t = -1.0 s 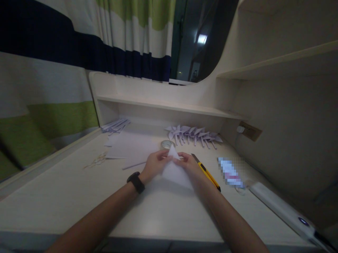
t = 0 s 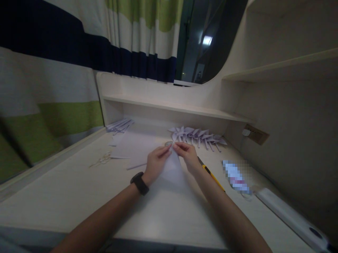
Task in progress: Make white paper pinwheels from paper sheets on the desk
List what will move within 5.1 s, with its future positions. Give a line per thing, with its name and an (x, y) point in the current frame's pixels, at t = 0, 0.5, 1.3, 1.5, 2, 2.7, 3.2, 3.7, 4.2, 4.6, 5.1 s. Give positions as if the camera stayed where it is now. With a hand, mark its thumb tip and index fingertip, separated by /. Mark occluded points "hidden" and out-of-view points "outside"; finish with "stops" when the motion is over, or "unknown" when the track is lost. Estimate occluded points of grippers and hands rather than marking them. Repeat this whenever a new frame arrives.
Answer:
folded white paper triangle: (172, 167) (167, 161) (170, 162) (170, 161) (170, 162) (170, 163) (169, 165) (169, 165) (166, 162) stops
left hand: (171, 151)/(173, 146) (167, 147)/(170, 141) (168, 149)/(170, 143) (167, 149)/(171, 142) (168, 150)/(172, 144) (169, 151)/(172, 145) (168, 150)/(170, 144) (166, 148)/(167, 143) (164, 147)/(163, 142) (162, 146)/(161, 142) (165, 148)/(164, 145)
right hand: (173, 146)/(172, 145) (169, 141)/(169, 139) (171, 140)/(172, 139) (171, 140)/(172, 139) (171, 139)/(172, 140) (173, 139)/(173, 140) (171, 142)/(171, 143) (169, 146)/(171, 149) (167, 150)/(169, 153) (167, 153)/(169, 155) (172, 160)/(175, 163)

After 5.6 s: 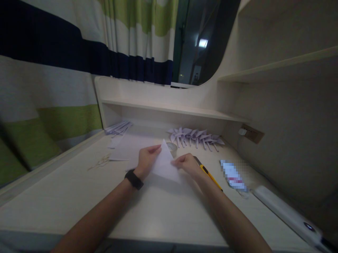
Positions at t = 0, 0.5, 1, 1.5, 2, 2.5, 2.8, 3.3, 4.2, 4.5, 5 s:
folded white paper triangle: (165, 164) (165, 162) (162, 160) (160, 158) (157, 156) (155, 154) (154, 149) (158, 150) (159, 195) (160, 193) (167, 188)
left hand: (163, 148)/(162, 146) (169, 156)/(166, 158) (166, 153)/(162, 156) (164, 151)/(161, 153) (159, 148)/(156, 150) (157, 147)/(155, 148) (153, 143)/(151, 144) (157, 143)/(156, 145) (164, 180)/(163, 183) (163, 179)/(162, 182) (168, 175)/(166, 179)
right hand: (171, 163)/(173, 166) (170, 164)/(173, 168) (170, 167)/(173, 170) (169, 168)/(173, 172) (168, 170)/(170, 173) (169, 169)/(171, 172) (174, 173)/(175, 173) (175, 158)/(173, 160) (183, 179)/(180, 179) (186, 175)/(183, 175) (175, 177)/(174, 177)

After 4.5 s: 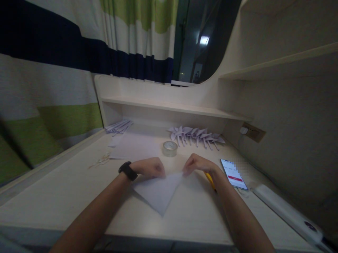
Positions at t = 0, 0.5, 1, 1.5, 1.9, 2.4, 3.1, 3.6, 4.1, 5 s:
folded white paper triangle: (160, 191) (167, 186) (172, 184) (170, 190) (168, 185) (162, 181) (166, 178) (175, 167) (162, 177) (162, 173)
left hand: (163, 177)/(162, 181) (168, 174)/(166, 177) (162, 172)/(160, 175) (166, 178)/(164, 181) (164, 172)/(162, 175) (158, 167)/(155, 171) (160, 166)/(156, 170) (154, 152)/(154, 156) (168, 166)/(166, 169) (167, 160)/(162, 167)
right hand: (186, 173)/(183, 174) (175, 175)/(174, 176) (182, 172)/(180, 172) (177, 179)/(176, 181) (181, 173)/(180, 175) (193, 172)/(189, 174) (179, 169)/(181, 172) (188, 163)/(190, 166) (181, 167)/(182, 170) (182, 163)/(178, 157)

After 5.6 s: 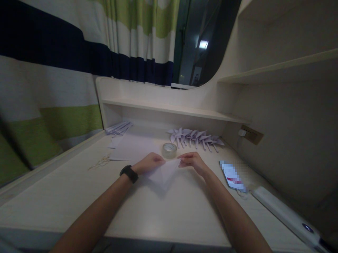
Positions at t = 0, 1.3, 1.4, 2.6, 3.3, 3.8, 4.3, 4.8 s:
folded white paper triangle: (164, 174) (173, 164) (173, 164) (175, 195) (175, 195) (180, 197) (182, 203) (184, 203)
yellow utility knife: (209, 180) (209, 180) (209, 180) (209, 180) (204, 171) (203, 194) (203, 198) (203, 201)
left hand: (167, 163)/(160, 168) (166, 176)/(169, 169) (167, 171)/(169, 168) (159, 165)/(160, 163) (168, 176)/(169, 170) (167, 176)/(168, 171) (168, 178)/(171, 172) (178, 193)/(180, 181)
right hand: (181, 160)/(178, 158) (182, 158)/(184, 156) (182, 158)/(183, 156) (186, 191)/(191, 201) (204, 174)/(205, 172) (204, 195)/(198, 189) (208, 201)/(200, 197) (207, 203)/(201, 198)

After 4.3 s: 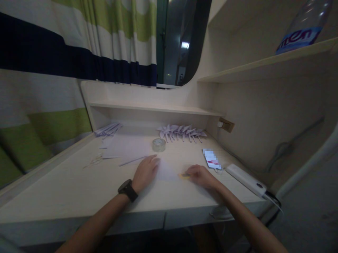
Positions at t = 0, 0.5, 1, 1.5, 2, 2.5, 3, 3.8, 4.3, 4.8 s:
folded white paper triangle: (165, 172) (168, 174) (167, 174) (166, 175) (167, 176) (165, 176) (164, 174) hidden hidden (151, 165)
yellow utility knife: (187, 177) (187, 178) (186, 179) (187, 179) (186, 179) (186, 180) (188, 182) (192, 171) (194, 171) (186, 173)
left hand: (158, 166)/(161, 161) (167, 176)/(169, 168) (168, 177)/(169, 168) (168, 177)/(169, 168) (167, 176)/(169, 168) (166, 177)/(169, 169) (165, 174)/(168, 168) unknown
right hand: (191, 179)/(185, 177) (190, 180)/(186, 178) (187, 181)/(181, 178) (182, 180)/(178, 178) (180, 180)/(177, 178) (179, 181)/(178, 180) (184, 185)/(182, 185) (191, 171)/(187, 168) (192, 171)/(188, 167) (183, 175)/(180, 171)

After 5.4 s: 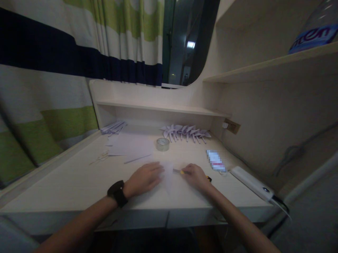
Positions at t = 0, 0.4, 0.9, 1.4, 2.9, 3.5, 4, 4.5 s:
folded white paper triangle: (167, 176) (169, 176) (168, 179) (169, 180) (169, 180) (166, 175) (170, 176) (178, 183)
yellow utility knife: (189, 174) (186, 173) (187, 177) (186, 176) (186, 179) (194, 177) (198, 172) (212, 175)
left hand: (161, 178)/(164, 173) (171, 175)/(171, 167) (171, 175)/(165, 166) (171, 175)/(165, 163) (169, 173)/(165, 164) (165, 182)/(164, 165) (164, 178)/(168, 163) (163, 177)/(164, 176)
right hand: (183, 174)/(181, 172) (181, 174)/(180, 175) (184, 178)/(182, 180) (181, 178)/(178, 176) (182, 182)/(181, 183) (191, 181)/(189, 179) (195, 174)/(193, 174) (187, 181)/(179, 164)

